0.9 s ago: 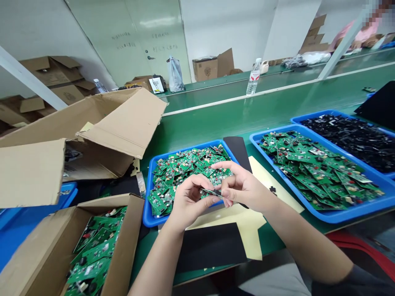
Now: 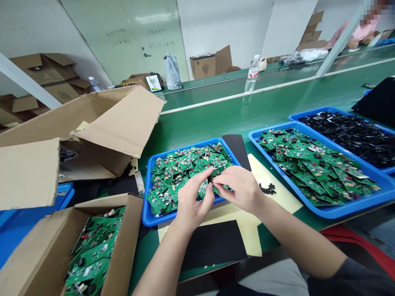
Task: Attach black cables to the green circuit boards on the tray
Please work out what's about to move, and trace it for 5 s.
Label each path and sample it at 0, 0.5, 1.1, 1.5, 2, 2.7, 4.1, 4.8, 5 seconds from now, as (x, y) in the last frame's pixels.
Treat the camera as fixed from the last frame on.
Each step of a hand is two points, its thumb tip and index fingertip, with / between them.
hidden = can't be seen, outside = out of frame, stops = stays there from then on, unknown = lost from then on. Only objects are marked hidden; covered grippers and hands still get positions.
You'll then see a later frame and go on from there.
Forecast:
small green circuit board: (209, 184) (209, 184) (211, 185) (212, 185) (212, 185) (215, 182) (205, 177) (201, 173) (203, 170)
left hand: (210, 187)/(216, 169) (210, 185)/(215, 176) (212, 186)/(215, 180) (214, 185)/(215, 179) (213, 186)/(214, 180) (213, 186)/(214, 181) (195, 172)/(193, 169) stops
right hand: (217, 183)/(214, 187) (215, 181)/(214, 186) (217, 182)/(216, 189) (218, 181)/(218, 189) (217, 182)/(217, 188) (224, 177)/(225, 182) (218, 181)/(222, 170) (212, 175)/(212, 167) (213, 171)/(215, 162)

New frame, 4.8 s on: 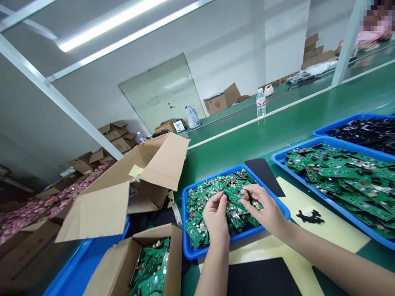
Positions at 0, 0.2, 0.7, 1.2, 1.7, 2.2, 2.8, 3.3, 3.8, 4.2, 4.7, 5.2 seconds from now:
small green circuit board: (233, 198) (235, 195) (234, 197) (236, 197) (235, 196) (231, 198) (232, 191) (369, 169) hidden hidden hidden hidden
thin black cable strip: (249, 197) (251, 191) (249, 197) (251, 196) (250, 193) (251, 196) (248, 186) outside (389, 195) (374, 183) (319, 186) (275, 190)
left hand: (226, 195)/(223, 194) (227, 197)/(224, 195) (225, 196)/(225, 196) (226, 198)/(227, 197) (226, 197)/(228, 195) (219, 195)/(221, 195) (221, 191)/(219, 186) (224, 192)/(225, 188) (225, 193)/(228, 191) (225, 194)/(228, 192) (225, 198)/(228, 194) (230, 202)/(234, 199)
right hand: (244, 200)/(242, 191) (245, 196)/(244, 187) (246, 199)/(243, 192) (247, 200)/(246, 193) (246, 197)/(244, 190) (245, 197)/(242, 190) (244, 190)/(238, 181) outside (369, 196)/(367, 181) (366, 190)/(362, 177) (304, 189)/(300, 176) (250, 192)/(241, 180)

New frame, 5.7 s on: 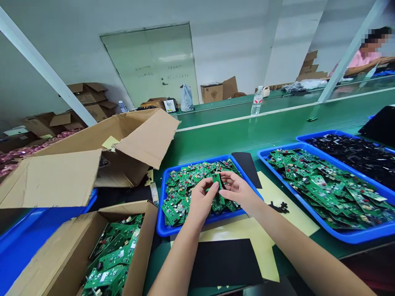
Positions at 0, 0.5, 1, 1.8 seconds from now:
small green circuit board: (217, 182) (203, 188) (204, 185) (207, 190)
thin black cable strip: (223, 180) (226, 184) (215, 186) (220, 188)
left hand: (218, 183)/(218, 183) (204, 177)/(202, 181) (216, 184)/(209, 180) (219, 187)/(213, 186)
right hand: (220, 192)/(219, 177) (224, 181)/(221, 178) (219, 193)/(213, 183) (224, 188)/(218, 187)

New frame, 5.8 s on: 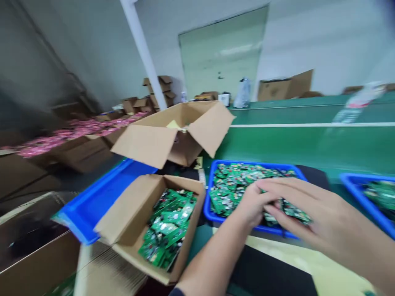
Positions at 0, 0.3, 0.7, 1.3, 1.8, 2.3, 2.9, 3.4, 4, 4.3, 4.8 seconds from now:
small green circuit board: hidden (268, 188) (266, 186) (270, 188) (278, 205) (279, 206) (278, 205) (279, 206) (288, 208) stops
thin black cable strip: hidden (281, 208) (314, 227) (310, 223) (311, 218) (310, 217) (309, 217) (308, 217) (308, 207) (309, 205) (294, 202)
left hand: (280, 192)/(277, 191) (287, 190)/(279, 186) (283, 186)/(275, 183) (278, 188)/(276, 182) (285, 203)/(295, 198) (284, 204)/(297, 198) (284, 200)/(296, 196) (286, 197)/(297, 199) (296, 201)/(294, 217) (299, 202)/(297, 217) (296, 202)/(295, 222)
right hand: (275, 213)/(256, 196) (288, 194)/(280, 197) (292, 203)/(291, 214) (298, 207)/(301, 218) (300, 210)/(301, 220) (299, 208)/(299, 218) (298, 208)/(299, 219) (298, 208)/(300, 220) (302, 200)/(302, 210) (301, 199)/(298, 207) (298, 198)/(291, 202)

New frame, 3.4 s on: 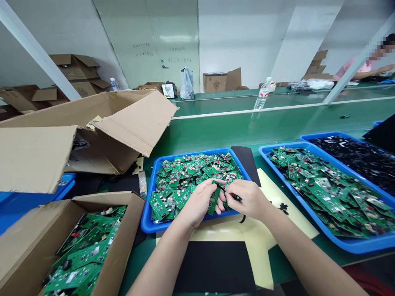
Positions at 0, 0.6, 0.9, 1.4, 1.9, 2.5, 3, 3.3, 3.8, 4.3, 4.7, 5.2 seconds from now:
small green circuit board: (214, 197) (221, 196) (222, 196) (222, 196) (221, 189) (223, 184) (229, 190) (232, 191) (228, 183) (228, 182) (227, 181) (229, 184)
thin black cable strip: (237, 198) (236, 188) (237, 187) (227, 188) (224, 178) (242, 188) (260, 213) (254, 213) (231, 182) (231, 182) (234, 184) (252, 204)
left hand: (219, 186)/(228, 184) (226, 187)/(226, 203) (227, 188)/(228, 203) (226, 188)/(227, 208) (224, 183)/(231, 189) (222, 189)/(227, 174) (231, 199)/(236, 180) (236, 202)/(237, 181) (230, 191)/(226, 176) (231, 192)/(227, 175) (229, 190)/(224, 175) (234, 195)/(225, 181)
right hand: (229, 193)/(232, 203) (232, 184)/(233, 192) (230, 183)/(230, 191) (228, 183)/(225, 188) (239, 180)/(239, 163) (232, 186)/(233, 197) (236, 196)/(239, 204) (234, 193)/(238, 198) (229, 192)/(229, 181) (233, 184)/(230, 181) (237, 186)/(240, 193) (234, 192)/(240, 202)

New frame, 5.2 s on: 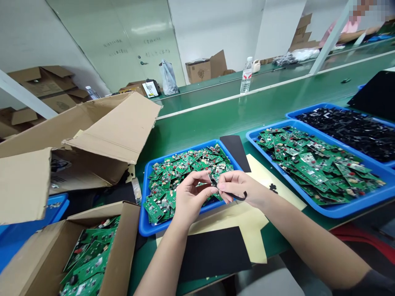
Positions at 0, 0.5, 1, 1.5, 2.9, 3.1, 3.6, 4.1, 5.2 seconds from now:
small green circuit board: (212, 180) (211, 179) (209, 180) (216, 188) (216, 199) (212, 194) (211, 192) (205, 188) (209, 184)
thin black cable strip: (235, 196) (234, 195) (234, 196) (239, 202) (234, 208) (232, 204) (219, 180) (214, 168) (219, 180)
left hand: (218, 190)/(209, 177) (213, 185)/(208, 173) (214, 186)/(207, 174) (221, 199)/(214, 183) (214, 188)/(221, 181) (215, 183)/(224, 191) (216, 183)/(222, 196) (208, 180)/(211, 198) (216, 190)/(215, 175)
right hand: (215, 188)/(225, 195) (220, 183)/(225, 191) (222, 183)/(226, 192) (219, 193)/(228, 198) (220, 187)/(228, 195) (218, 184)/(226, 192) (223, 180)/(220, 183) (223, 179)/(209, 172) (223, 184)/(216, 185)

